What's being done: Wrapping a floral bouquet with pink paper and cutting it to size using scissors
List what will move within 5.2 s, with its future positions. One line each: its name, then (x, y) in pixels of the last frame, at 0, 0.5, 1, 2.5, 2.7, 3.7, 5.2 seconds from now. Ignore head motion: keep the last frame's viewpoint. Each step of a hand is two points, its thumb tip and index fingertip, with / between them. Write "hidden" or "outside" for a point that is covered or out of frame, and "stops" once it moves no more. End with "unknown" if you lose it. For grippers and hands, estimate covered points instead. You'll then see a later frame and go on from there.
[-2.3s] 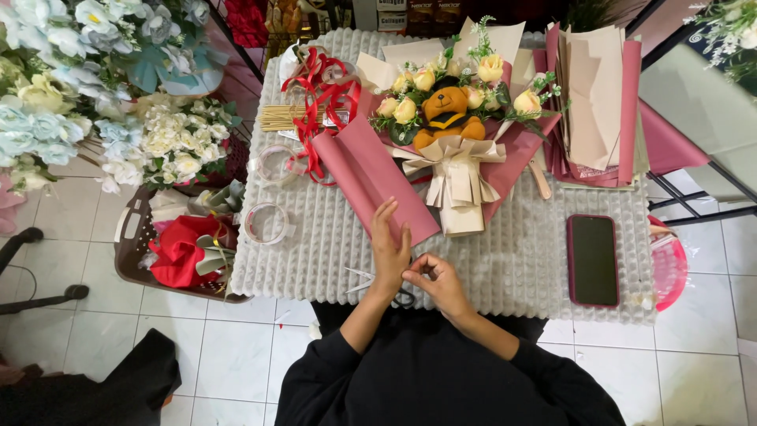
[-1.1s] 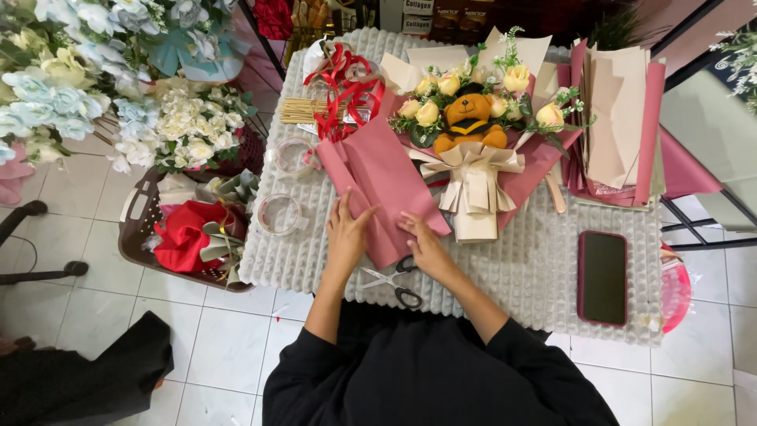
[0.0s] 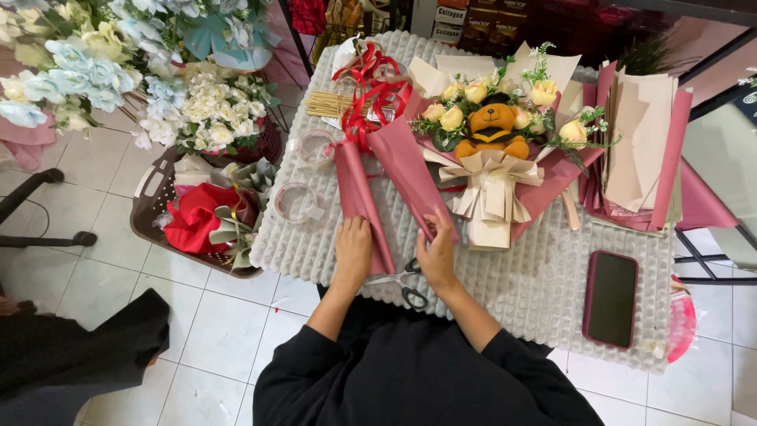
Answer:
pink wrapping paper sheet: (413, 178) (415, 186) (432, 171) (407, 187) stops
black-handled scissors: (400, 279) (400, 279) (400, 279) (400, 279) (400, 279) (466, 277) (476, 276)
left hand: (368, 226)/(367, 226) (392, 229)/(386, 226) (411, 238)/(402, 224) (398, 242)/(390, 221) (392, 233)/(383, 211) (398, 242)/(384, 200) (384, 231)/(376, 206)
right hand: (421, 230)/(436, 208) (406, 246)/(419, 212) (460, 238)/(494, 230) (413, 243)/(421, 216) (405, 255)/(412, 218) (500, 285)/(487, 243) (425, 256)/(425, 233)

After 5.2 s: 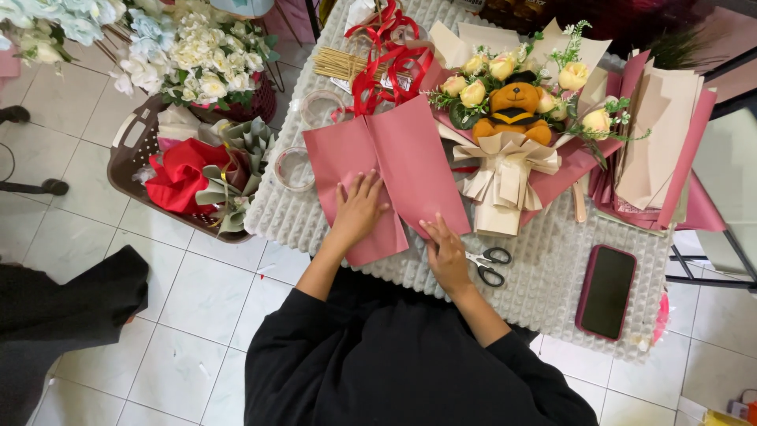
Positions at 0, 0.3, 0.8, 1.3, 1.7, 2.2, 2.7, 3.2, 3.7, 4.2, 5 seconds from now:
pink wrapping paper sheet: (352, 187) (354, 190) (353, 191) (351, 193) (348, 197) stops
pink wrapping paper sheet: (418, 168) (419, 163) (417, 174) (414, 177) (404, 177) stops
left hand: (388, 207)/(381, 180) (380, 186)/(376, 170) (386, 187)/(373, 150) (390, 193)/(386, 161) (398, 189)/(387, 153) stops
right hand: (430, 237)/(433, 213) (446, 225)/(471, 200) (428, 243)/(416, 226) (411, 251)/(416, 233) (413, 242)/(414, 226) (416, 244)/(415, 221) (417, 242)/(416, 219) stops

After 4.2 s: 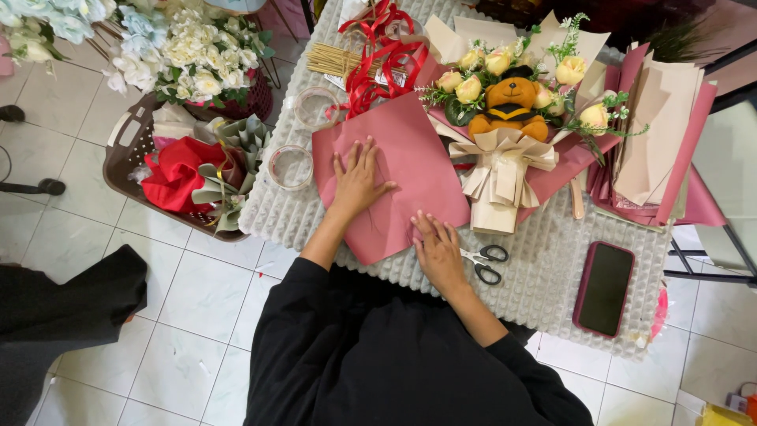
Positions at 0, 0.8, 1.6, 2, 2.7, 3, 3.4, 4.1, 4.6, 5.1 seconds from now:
right hand: (415, 238)/(413, 216) (419, 238)/(416, 219) (437, 247)/(413, 230) stops

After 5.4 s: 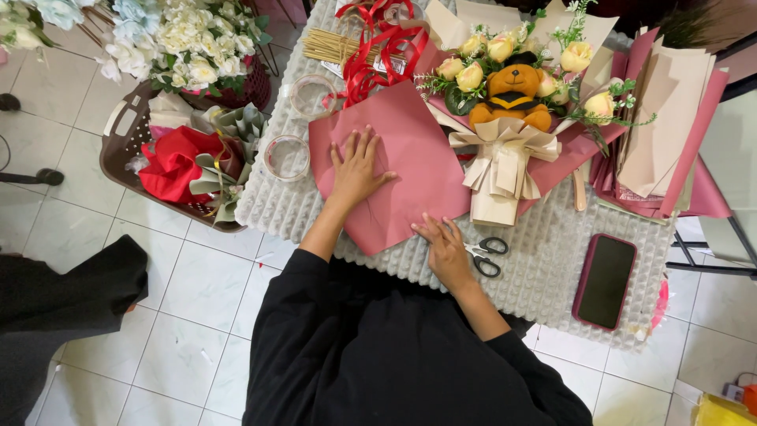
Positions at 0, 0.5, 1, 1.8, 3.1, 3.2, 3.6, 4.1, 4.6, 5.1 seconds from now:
left hand: (396, 177)/(377, 137) (397, 177)/(378, 138) (397, 178)/(389, 154) (399, 194)/(391, 160) (406, 221)/(396, 163) (406, 220)/(396, 163) (409, 224)/(397, 165) (405, 218)/(396, 166) (408, 215)/(397, 166) (401, 209)/(398, 166)
right hand: (435, 240)/(416, 219) (435, 239)/(415, 220) (435, 239)/(415, 221) (430, 238)/(416, 221) (416, 229)/(420, 210) (417, 231)/(422, 210) (416, 231)/(421, 211) (391, 220)/(394, 211) (395, 213)/(397, 208) (384, 216)/(406, 202)

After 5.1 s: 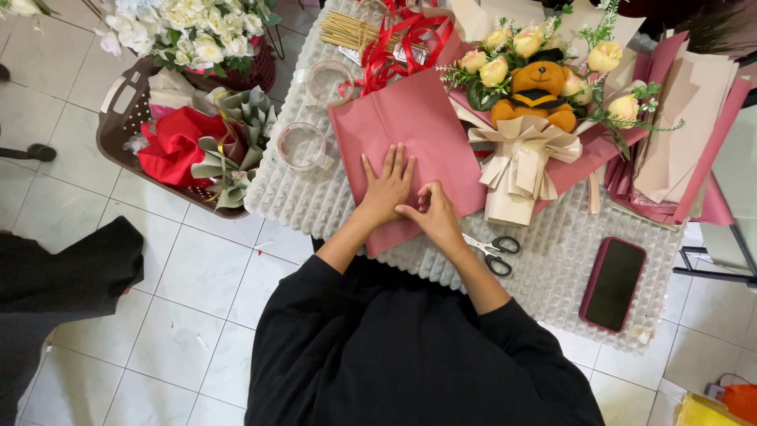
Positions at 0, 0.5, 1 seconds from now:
left hand: (414, 202)/(413, 158) (419, 217)/(412, 158) (420, 219)/(412, 159)
right hand: (398, 209)/(421, 196) (415, 201)/(414, 197) (426, 226)/(426, 219)

